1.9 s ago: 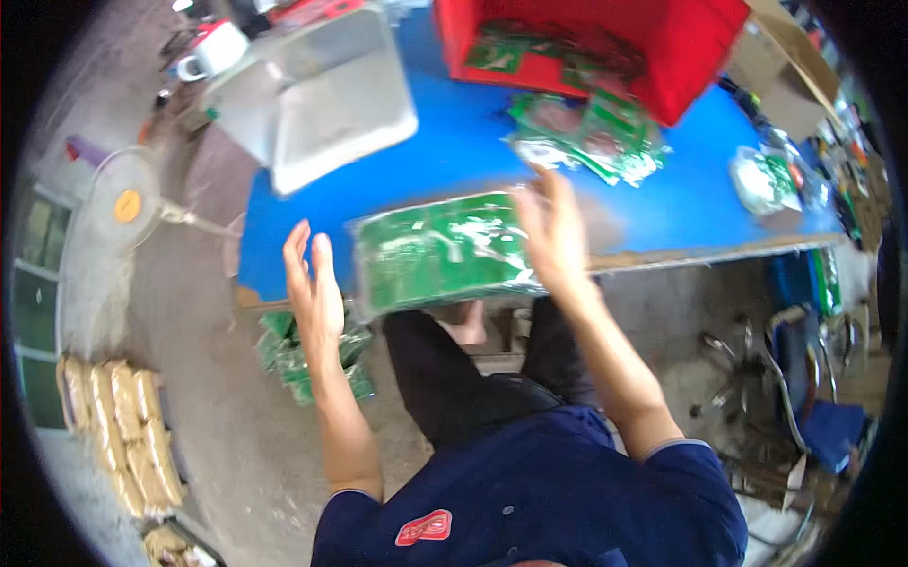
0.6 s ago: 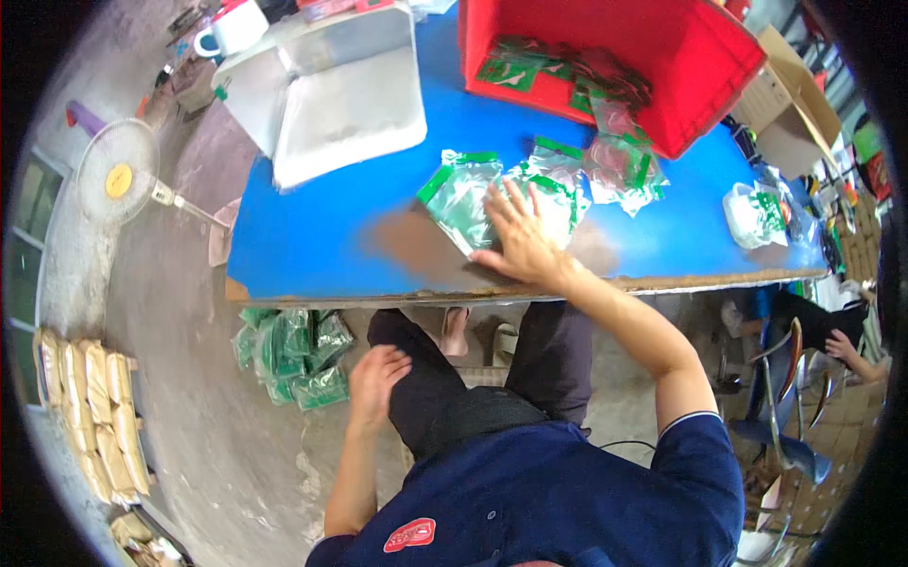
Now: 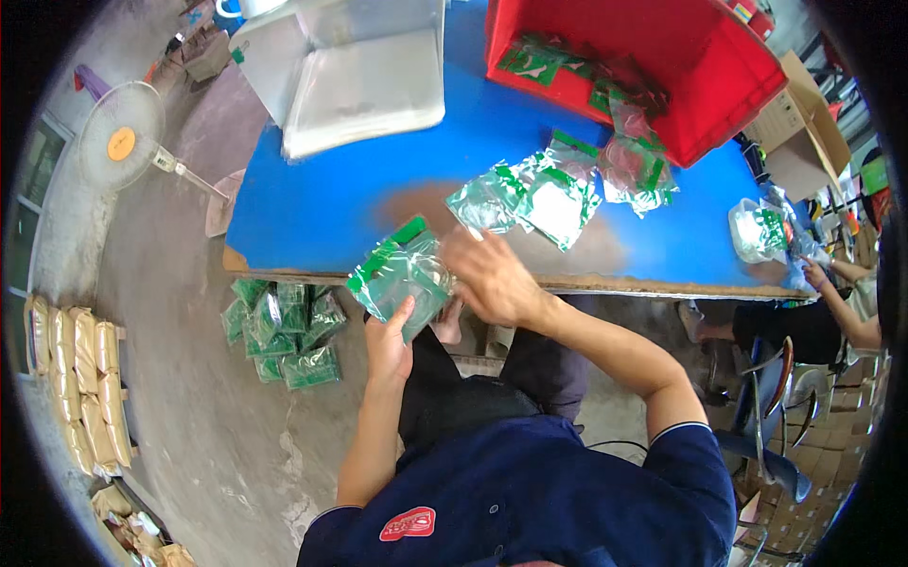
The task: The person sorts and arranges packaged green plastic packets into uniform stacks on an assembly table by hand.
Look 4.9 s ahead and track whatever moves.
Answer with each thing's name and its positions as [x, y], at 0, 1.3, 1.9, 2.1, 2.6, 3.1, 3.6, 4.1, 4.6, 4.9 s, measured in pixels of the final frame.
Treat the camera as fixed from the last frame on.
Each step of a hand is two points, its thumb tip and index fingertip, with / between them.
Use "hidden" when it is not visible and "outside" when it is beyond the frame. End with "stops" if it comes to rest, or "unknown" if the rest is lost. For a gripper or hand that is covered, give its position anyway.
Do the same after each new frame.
stack of green packets: [403, 278] [426, 286] [443, 287] [447, 288] [419, 296] [456, 295] [420, 310] [454, 303] [446, 290] [448, 308]
loose bunch of green packets: [539, 198] [527, 220] [482, 220] hidden hidden hidden hidden hidden hidden hidden
loose bunch of green packets: [637, 170] [637, 170] [637, 170] [637, 170] [548, 194] [554, 192] [554, 192] [543, 204] [553, 194] [529, 213]
left hand: [408, 301]/[398, 285] [426, 318]/[427, 296] [444, 314]/[448, 295] [450, 316]/[450, 293] [423, 328]/[416, 297] [455, 330]/[454, 302] [416, 342]/[426, 312] [450, 330]/[450, 302] [444, 328]/[443, 299] [444, 343]/[453, 311]
right hand: [451, 292]/[445, 254] [505, 293]/[510, 238] [504, 267]/[500, 247] [580, 159]/[596, 140] [520, 238]/[538, 193] [511, 319]/[509, 282] [473, 290]/[482, 244] [541, 283]/[532, 250] [516, 305]/[506, 285] [520, 295]/[527, 258]

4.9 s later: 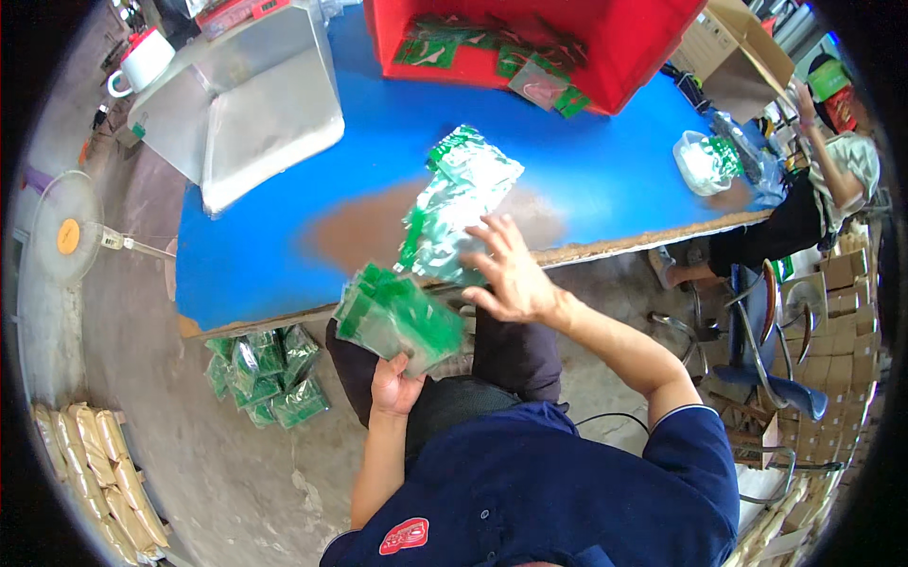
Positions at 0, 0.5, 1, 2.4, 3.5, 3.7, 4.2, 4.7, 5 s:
stack of green packets: [399, 318] [380, 313] [405, 298] [322, 346] [415, 297] [401, 308] [390, 310] [390, 302] [370, 311]
loose bunch of green packets: [457, 203] [482, 172] [478, 224] hidden hidden hidden hidden hidden hidden
loose pile of green packets: hidden hidden hidden [532, 77] [473, 164] [470, 162] [455, 167] [456, 157] [452, 157]
left hand: [402, 354]/[406, 318] [383, 349]/[377, 312] [403, 337]/[408, 309] [335, 383]/[338, 378] [411, 333]/[415, 307] [397, 343]/[402, 315] [392, 347]/[396, 316] [370, 327]/[402, 299] [380, 347]/[376, 313]
right hand: [467, 289]/[466, 249] [430, 306]/[425, 291] [460, 269]/[454, 243] [508, 55]/[521, 30] [492, 242]/[484, 213] [516, 214]/[497, 185] [484, 196]/[482, 165] [431, 308]/[421, 281] [414, 238]/[412, 195]

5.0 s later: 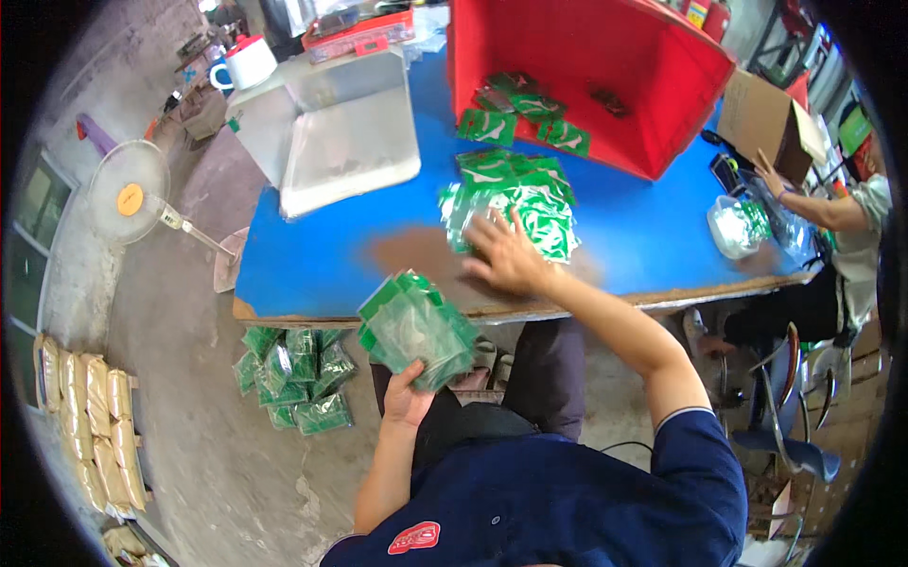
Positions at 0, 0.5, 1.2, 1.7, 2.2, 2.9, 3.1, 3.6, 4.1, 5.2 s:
stack of green packets: [417, 329] [382, 347] [409, 331] [422, 332] [427, 335] [423, 329] [422, 333] [429, 339] [438, 339] [431, 269]
loose pile of green packets: [511, 203] [526, 200] [521, 199] [516, 201] [519, 204] [522, 181] [526, 188] stops
left hand: [421, 361]/[422, 332] [380, 387]/[375, 353] [399, 374]/[414, 348] [418, 369]/[425, 343] [425, 372]/[429, 343] [428, 365]/[424, 336] [419, 369]/[418, 338] [424, 379]/[424, 351] [435, 378]/[435, 347] [421, 308]/[415, 276]
right hand: [467, 271]/[470, 233] [468, 323]/[453, 299] [534, 236]/[567, 217] [544, 200]/[547, 199] [515, 217]/[511, 200] [458, 228]/[452, 191] [501, 184]/[499, 174] [591, 128]/[578, 113] [549, 179]/[541, 162] [454, 279]/[489, 203]

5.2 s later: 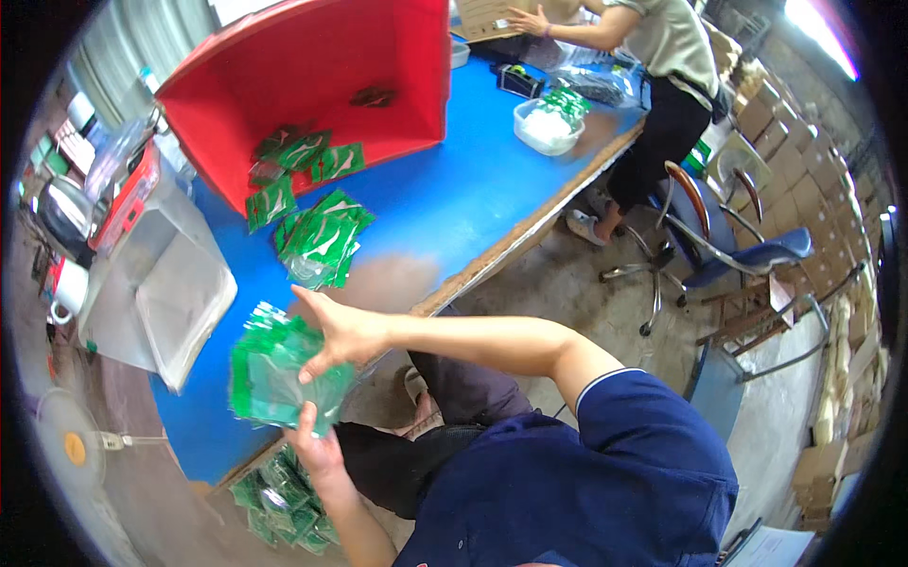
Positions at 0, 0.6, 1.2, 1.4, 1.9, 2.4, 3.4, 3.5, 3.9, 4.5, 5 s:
stack of green packets: [288, 371] [276, 347] [272, 340] [265, 347] [277, 362] [289, 359] [402, 262] [393, 280] [392, 276] [383, 273] [335, 358]
clear plastic bag: hidden hidden hidden hidden hidden hidden [183, 306] [188, 303] [192, 296] [216, 353] [265, 377]
left hand: [307, 405]/[288, 381] [300, 378]/[271, 344] [283, 386]/[236, 370] [286, 383]/[267, 356] [307, 390]/[240, 353] [314, 379]/[268, 347] [214, 301]/[208, 310] [204, 310]/[195, 321] [188, 309]/[192, 320] [192, 327]/[188, 338] [283, 344]/[285, 355]
right hand: [305, 369]/[289, 288] [312, 379]/[289, 321] [294, 370]/[285, 306] [277, 373]/[272, 316] [306, 376]/[294, 323] [319, 390]/[272, 322] [416, 237]/[390, 245] [410, 248]/[388, 248] [407, 246]/[387, 249] [397, 248]/[382, 247] [316, 332]/[322, 338]

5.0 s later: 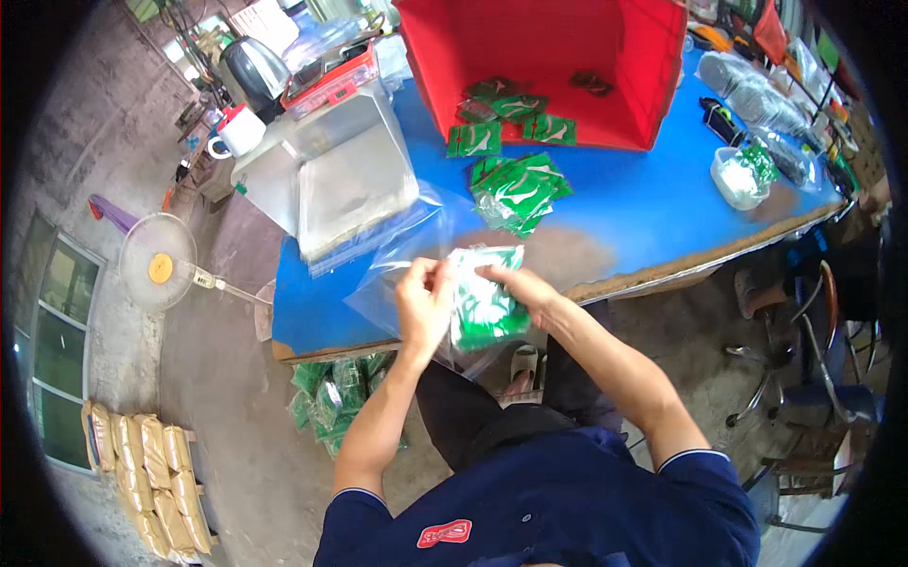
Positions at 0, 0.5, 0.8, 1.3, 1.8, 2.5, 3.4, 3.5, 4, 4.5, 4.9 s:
stack of green packets: [487, 298] [493, 318] [532, 331] [471, 313] [453, 299] [425, 289] [347, 288] [345, 291] stops
clear plastic bag: [418, 283] [514, 321] [567, 322] [508, 321] [497, 298] [447, 321] [357, 311] stops
stack of green packets: hidden hidden hidden hidden hidden hidden [508, 241] [510, 242] [471, 323] [474, 332] [506, 344]
loose pile of green packets: [518, 193] [518, 193] [518, 193] [518, 193] [518, 193] [518, 193] [533, 222] stops
left hand: [451, 263]/[447, 273] [534, 248]/[541, 222] [568, 264]/[568, 258] [387, 325]/[404, 313] [399, 297]/[421, 287] [373, 293]/[361, 288] [346, 320]/[332, 282] [365, 319]/[353, 292] [475, 343]/[477, 335] [477, 362]/[474, 354] [470, 369]/[471, 352]
right hand: [484, 267]/[482, 275] [476, 291]/[479, 273] [509, 297]/[503, 270] [460, 292]/[456, 293] [521, 248]/[462, 266] [464, 320]/[452, 320] [510, 259]/[529, 204] [519, 301]/[527, 239] [494, 280]/[505, 262] [517, 308]/[508, 261] [513, 296]/[509, 264]

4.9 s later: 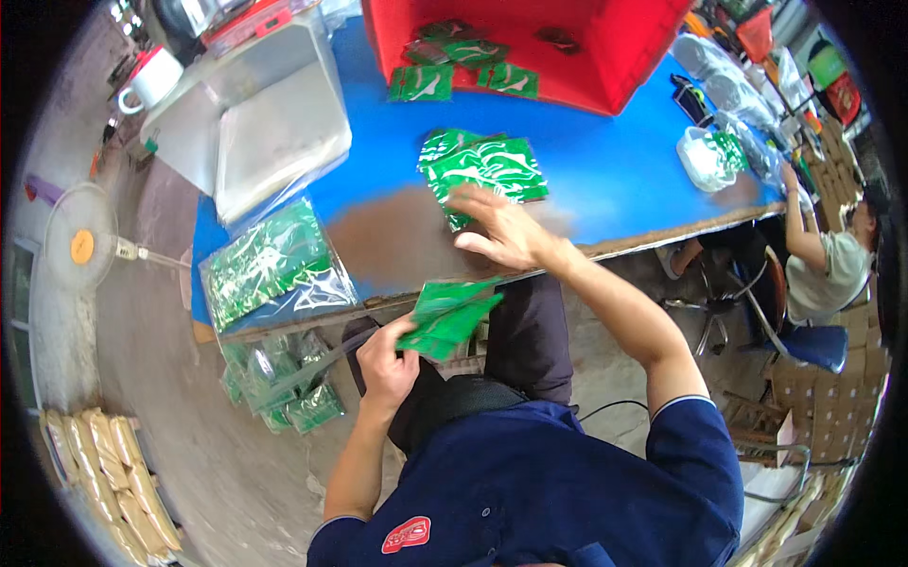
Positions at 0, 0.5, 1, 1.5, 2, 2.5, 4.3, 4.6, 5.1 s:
stack of green packets: [450, 316] [445, 292] [450, 305] [404, 300] [417, 282] [417, 303] [428, 216] [436, 288] [423, 347]
loose pile of green packets: [482, 173] [475, 161] [472, 167] [456, 152] hidden hidden hidden hidden hidden
loose pile of green packets: [457, 62] [457, 62] [457, 62] [457, 62] [457, 62] [457, 62] [466, 166] [484, 204] [493, 177]
left hand: [410, 344]/[412, 327] [426, 334]/[421, 319] [433, 333]/[426, 306] [405, 325]/[403, 303] [420, 320]/[407, 288] [429, 320]/[408, 296] [437, 257]/[417, 242] [447, 321]/[438, 296] [435, 379]/[431, 346]
right hand: [459, 263]/[453, 226] [486, 232]/[492, 195] [494, 259]/[491, 213] [447, 211]/[463, 155] [455, 277]/[454, 288] [561, 54]/[559, 47] [417, 105]/[441, 70] [470, 144]/[488, 103] [397, 207]/[390, 156]

